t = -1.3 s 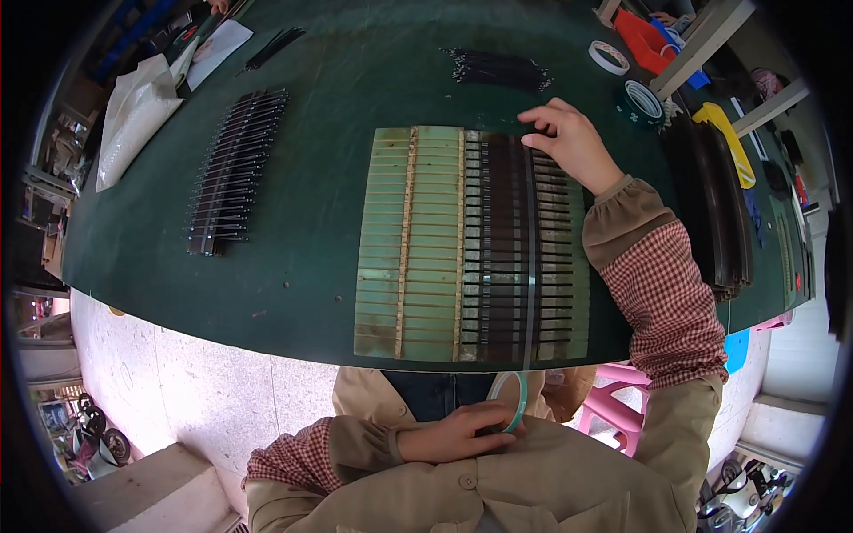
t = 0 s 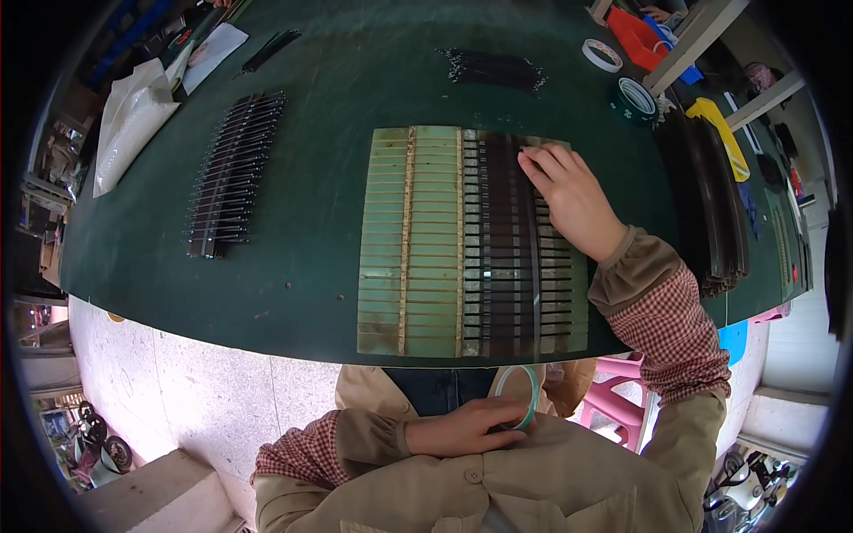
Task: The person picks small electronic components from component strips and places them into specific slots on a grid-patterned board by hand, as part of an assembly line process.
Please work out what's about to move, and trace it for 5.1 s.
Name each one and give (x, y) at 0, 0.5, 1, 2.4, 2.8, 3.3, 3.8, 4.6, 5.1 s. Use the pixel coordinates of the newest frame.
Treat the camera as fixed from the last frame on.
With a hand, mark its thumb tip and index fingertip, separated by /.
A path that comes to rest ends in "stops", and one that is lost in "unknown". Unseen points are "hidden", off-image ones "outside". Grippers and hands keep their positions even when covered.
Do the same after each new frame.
right hand: (560, 183)/(527, 156) (569, 190)/(534, 161) (563, 215)/(530, 185) (566, 253)/(534, 218) (559, 274)/(531, 240) (567, 287)/(535, 249) (564, 310)/(530, 275) (559, 336)/(537, 297) (564, 348)/(542, 311)

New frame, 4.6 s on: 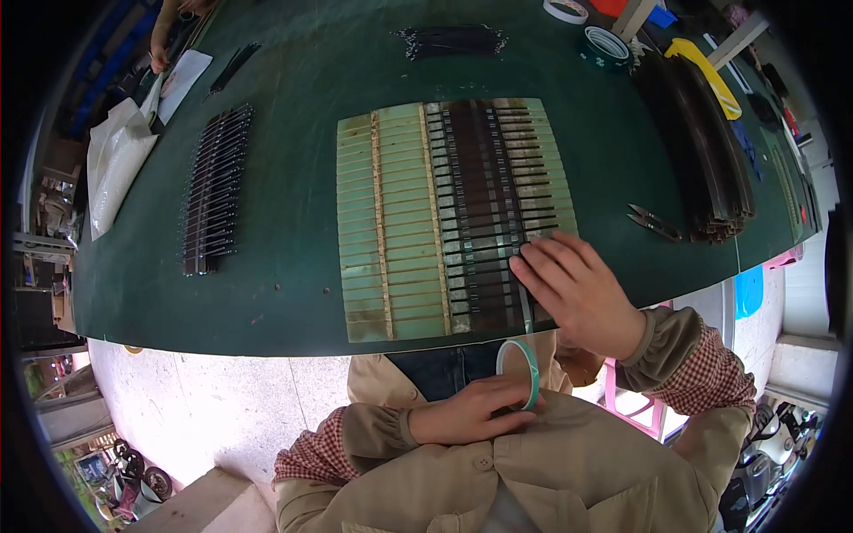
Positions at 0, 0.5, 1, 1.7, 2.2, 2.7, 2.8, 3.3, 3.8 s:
roll of clear tape with green rim: (518, 373) (516, 371) (515, 370) (511, 367) (513, 361) (529, 374) (528, 376) (350, 378) (331, 352)
small black thread snips: (654, 223) (654, 223) (654, 223) (654, 223) (625, 266) (534, 325) (562, 309) (645, 211) hidden
left hand: (527, 421)/(540, 404) (525, 420)/(538, 402) (524, 418)/(537, 400) (516, 371)/(509, 396) (516, 343)/(525, 344) (522, 351)/(529, 343) (520, 352)/(525, 349) (331, 360)/(340, 370) (300, 348)/(311, 350)
right hand: (557, 298)/(526, 260) (564, 310)/(532, 273) (553, 339)/(526, 300) (646, 230)/(650, 191) (620, 264)/(626, 243) (568, 335)/(543, 311) (570, 330)/(552, 307) (654, 214)/(656, 182) (583, 151)/(556, 120)

